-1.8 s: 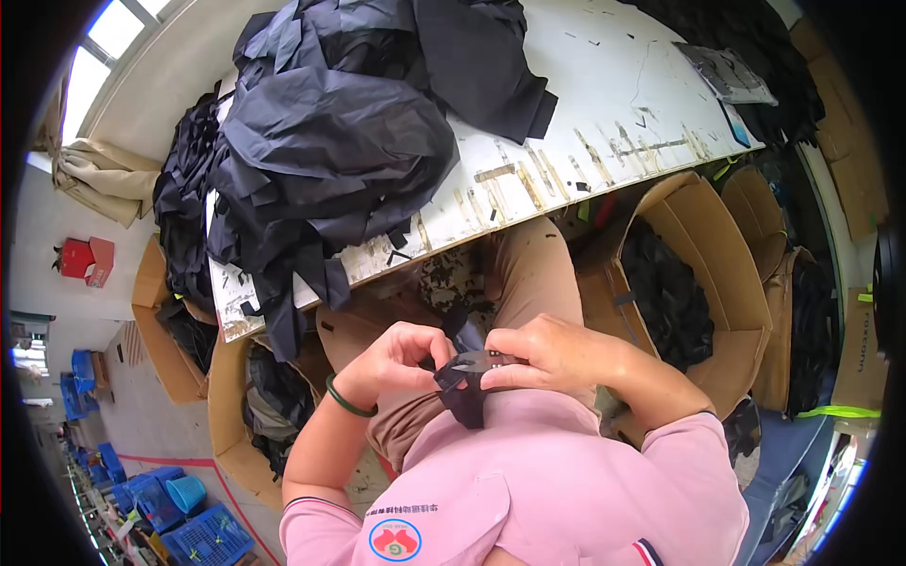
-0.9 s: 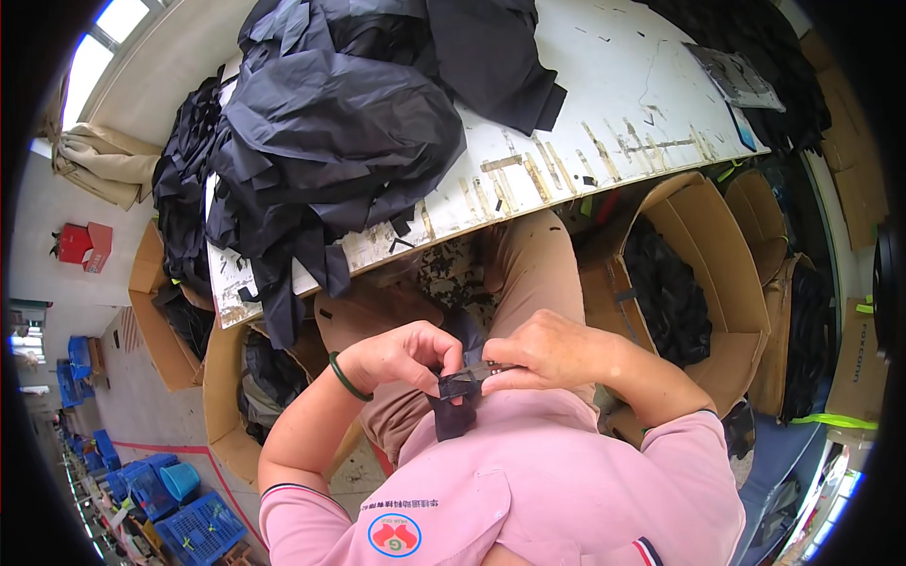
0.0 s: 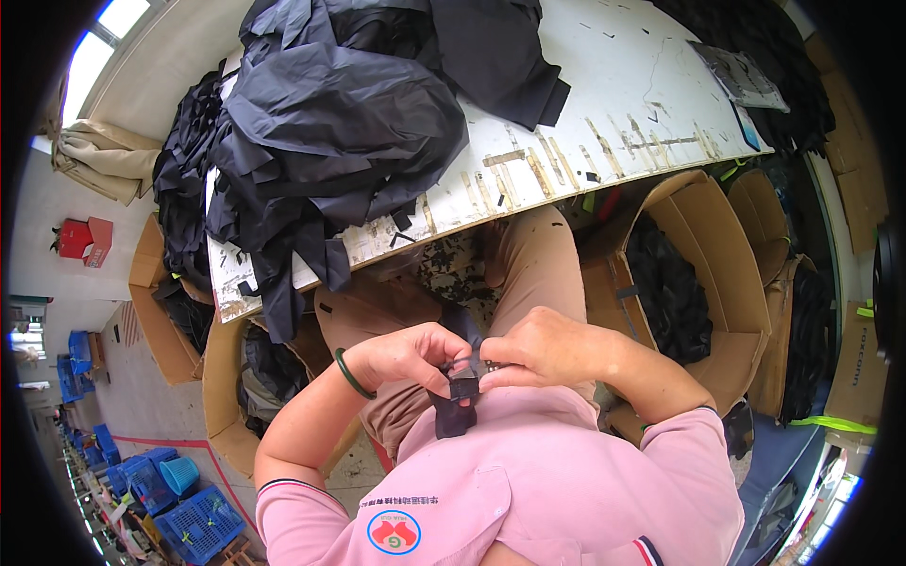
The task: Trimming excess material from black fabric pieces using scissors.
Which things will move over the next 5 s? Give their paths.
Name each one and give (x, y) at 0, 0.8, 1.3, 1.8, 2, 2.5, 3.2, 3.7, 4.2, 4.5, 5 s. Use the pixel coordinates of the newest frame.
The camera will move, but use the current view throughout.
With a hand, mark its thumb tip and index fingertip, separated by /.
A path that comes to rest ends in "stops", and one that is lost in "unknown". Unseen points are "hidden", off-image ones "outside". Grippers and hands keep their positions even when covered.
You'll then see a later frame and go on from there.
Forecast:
small thread snip scissors: (481, 364) (481, 328) (485, 325) (484, 327) (484, 329) (514, 295) (753, 344) (717, 322) (570, 251) (494, 315) (488, 237)
black fabric piece: (456, 400) (459, 318) (461, 317) (465, 317) (466, 318) (479, 328) (694, 256) hidden hidden hidden hidden
black fabric piece: (350, 119) (350, 119) (350, 119) (350, 119) (350, 119) (350, 119) (350, 119) (415, 145) (527, 290) (567, 360) (434, 281)
left hand: (448, 399)/(462, 387) (455, 331)/(451, 320) (460, 333)/(455, 323) (460, 335)/(458, 325) (462, 337)/(460, 327) (465, 329)/(465, 319) (341, 158)/(334, 118) (353, 141)/(352, 146) (347, 329)/(311, 237) (475, 341)/(490, 289) (409, 279)/(413, 240)
right hand: (493, 388)/(504, 365) (478, 359)/(500, 331) (481, 354)/(501, 333) (478, 355)/(499, 332) (480, 354)/(505, 336) (492, 327)/(508, 311) (751, 331)/(743, 336) (492, 242)/(478, 217) (558, 268)/(545, 260) (503, 354)/(488, 342) (466, 249)/(451, 237)

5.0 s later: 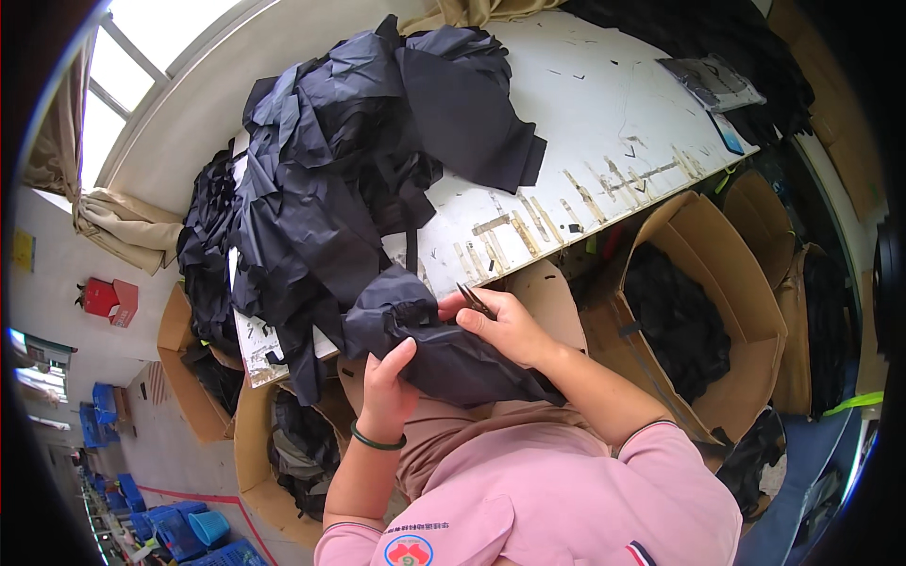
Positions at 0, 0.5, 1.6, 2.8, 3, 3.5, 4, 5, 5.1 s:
small thread snip scissors: (477, 303) (453, 273) (490, 295) (467, 365) (468, 340) (459, 323) (452, 325) (450, 379) (450, 379)
black fabric piece: (432, 347) (409, 349) (442, 383) (449, 404) (448, 384) (445, 381) (454, 386) (430, 350) (432, 351)
left hand: (411, 346)/(413, 312) (351, 361)/(350, 357) (428, 371)/(412, 346) (453, 358)/(450, 338) (435, 385)/(425, 360) (440, 377)/(432, 370) (440, 379)/(429, 376) (427, 374)/(410, 378) (433, 378)/(416, 380)
right hand: (457, 316)/(446, 305) (417, 309)/(441, 301) (461, 325)/(467, 315) (442, 393)/(439, 383) (446, 359)/(448, 348) (439, 352)/(437, 350) (440, 360)/(438, 347) (438, 401)/(452, 396) (435, 403)/(451, 391)

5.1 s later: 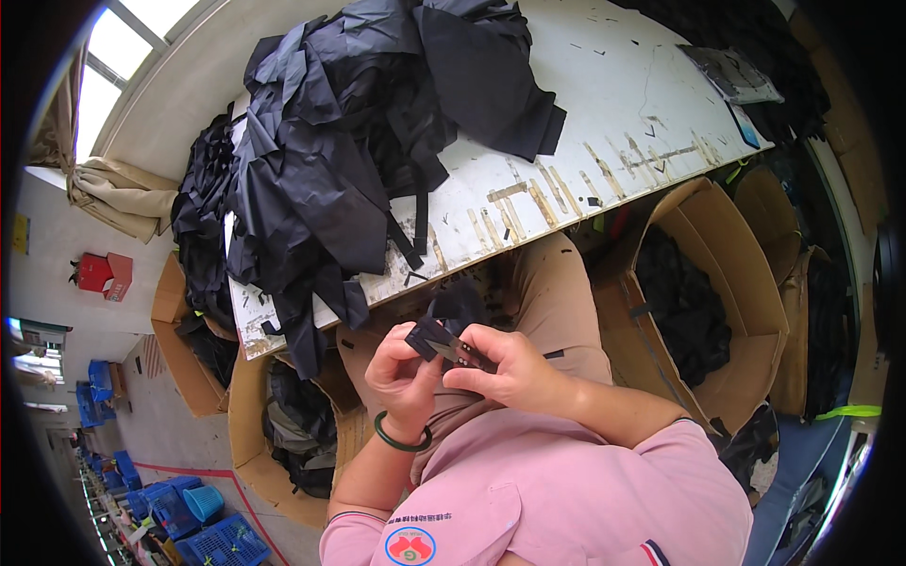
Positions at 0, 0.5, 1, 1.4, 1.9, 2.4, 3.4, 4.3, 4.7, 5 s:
small thread snip scissors: (463, 354) (467, 353) (472, 352) (481, 355) (487, 365) (491, 367) (488, 393) (491, 399) (500, 367) (488, 362)
black fabric piece: (444, 323) (447, 328) (452, 333) (455, 361) (466, 380) (467, 386) (459, 425) (461, 429) (473, 416) (470, 357)
left hand: (443, 352)/(426, 355) (448, 356)/(434, 358) (448, 359)/(438, 361) (449, 367)/(438, 365) (454, 386)/(445, 376) (454, 394)/(447, 384) (444, 415)/(453, 405) (455, 418)/(460, 406) (462, 404)/(464, 391) (464, 362)/(460, 353)
right hand: (447, 380)/(463, 367) (452, 376)/(468, 364) (459, 375)/(474, 366) (471, 381)/(492, 367) (483, 391)/(503, 365) (487, 390)/(506, 371) (498, 414)/(509, 385) (504, 420)/(509, 392) (499, 405)/(512, 379) (486, 389)/(505, 361)

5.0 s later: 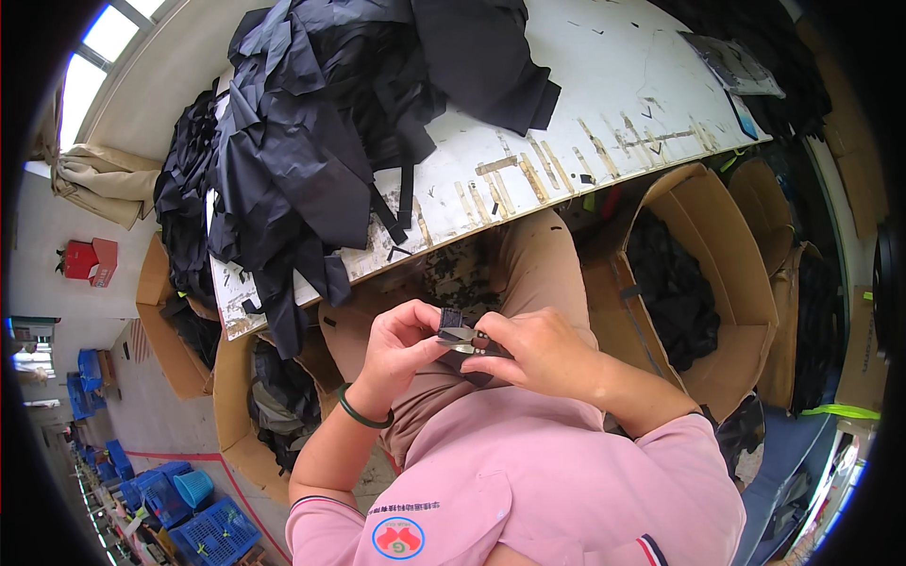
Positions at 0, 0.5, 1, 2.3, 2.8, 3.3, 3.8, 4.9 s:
small thread snip scissors: (474, 341) (479, 340) (484, 338) (657, 232) (453, 239) (540, 267) (536, 250) (537, 265)
black fabric piece: (456, 335) (457, 337) (458, 344) (714, 301) hidden hidden hidden hidden
black fabric piece: hidden hidden hidden (374, 156) (402, 238) (446, 268) (406, 308) (450, 327)
left hand: (449, 341)/(444, 332) (452, 348)/(447, 338) (453, 346)/(449, 337) (401, 182)/(379, 147) (485, 296)/(495, 288) (424, 315)/(393, 249) (345, 338)/(373, 279) (440, 330)/(420, 263)
right hand: (472, 370)/(491, 341) (475, 370)/(495, 344) (482, 359)/(499, 335) (642, 226)/(632, 225) (448, 264)/(458, 240) (502, 315)/(513, 294) (477, 298)/(511, 281) (473, 301)/(493, 269)

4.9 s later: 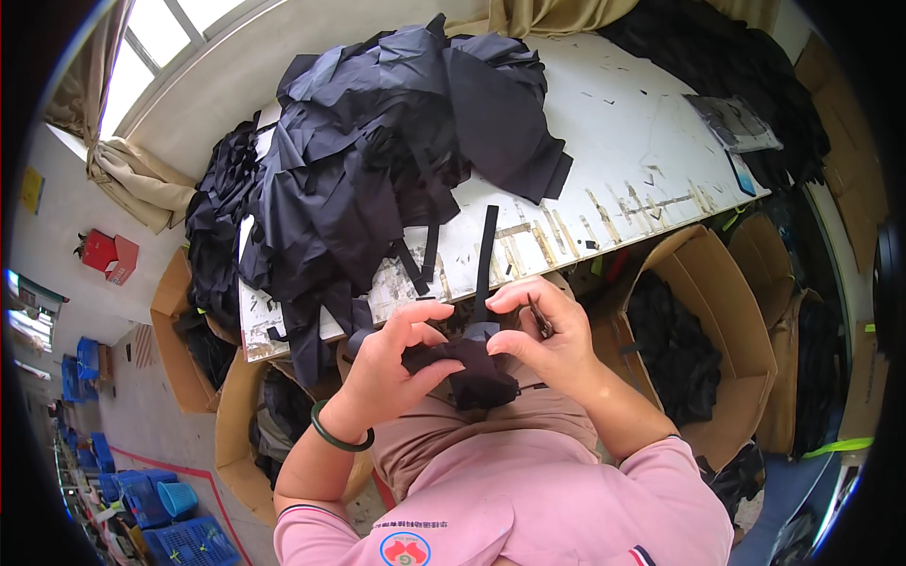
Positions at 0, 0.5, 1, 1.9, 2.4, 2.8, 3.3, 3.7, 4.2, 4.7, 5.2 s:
small thread snip scissors: (539, 317) (527, 349) (507, 341) (485, 324) (475, 332) (479, 360) (471, 367) (474, 368) (477, 369) (480, 370) (492, 383)
black fabric piece: (464, 365) (462, 373) (479, 370) (472, 377) (474, 386) (442, 336) (453, 342) (459, 345) (458, 350) (462, 357) (466, 382)
left hand: (455, 369)/(444, 310) (427, 372)/(432, 359) (461, 351)/(457, 326) (456, 369)/(447, 363) (460, 379)/(448, 379) (437, 353)/(423, 355) (454, 366)/(440, 364) (455, 367)/(443, 369) (457, 372)/(446, 373) (458, 377)/(449, 379) (457, 398)/(449, 391)
right hand: (486, 344)/(503, 319) (489, 383)/(489, 362) (476, 357)/(476, 342) (470, 348)/(459, 346) (463, 355)/(458, 354) (473, 377)/(478, 378) (452, 389)/(470, 378) (457, 392)/(472, 378) (458, 392)/(469, 376) (464, 390)/(476, 380) (483, 410)/(507, 390)

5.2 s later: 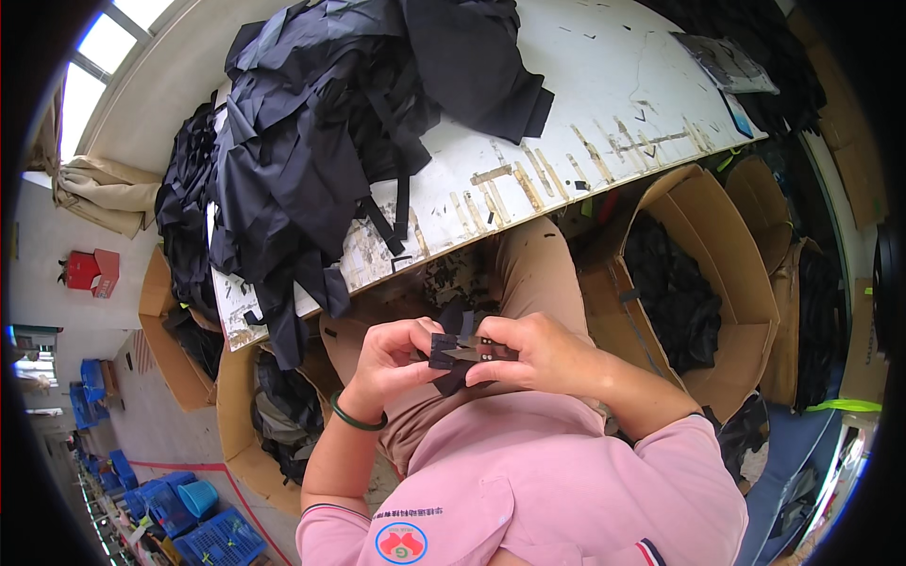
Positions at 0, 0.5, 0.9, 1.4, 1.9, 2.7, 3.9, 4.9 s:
small thread snip scissors: (481, 350) (482, 351) (489, 366) (479, 383) (477, 383) (478, 346) (516, 290) hidden
black fabric piece: (452, 351) (458, 359) (459, 393) (449, 414) (450, 416) (457, 341) (474, 326) hidden
left hand: (443, 369)/(434, 363) (452, 377)/(442, 371) (436, 393)/(439, 379) (436, 407)/(446, 397) (439, 408)/(449, 398) (453, 352)/(451, 339) (481, 328)/(477, 307) (356, 178)/(348, 167)
right hand: (473, 381)/(498, 356) (477, 379)/(492, 354) (488, 395)/(501, 368) (486, 408)/(497, 376) (482, 408)/(492, 377) (473, 377)/(489, 344) (507, 313)/(516, 297) (681, 244)/(672, 245)

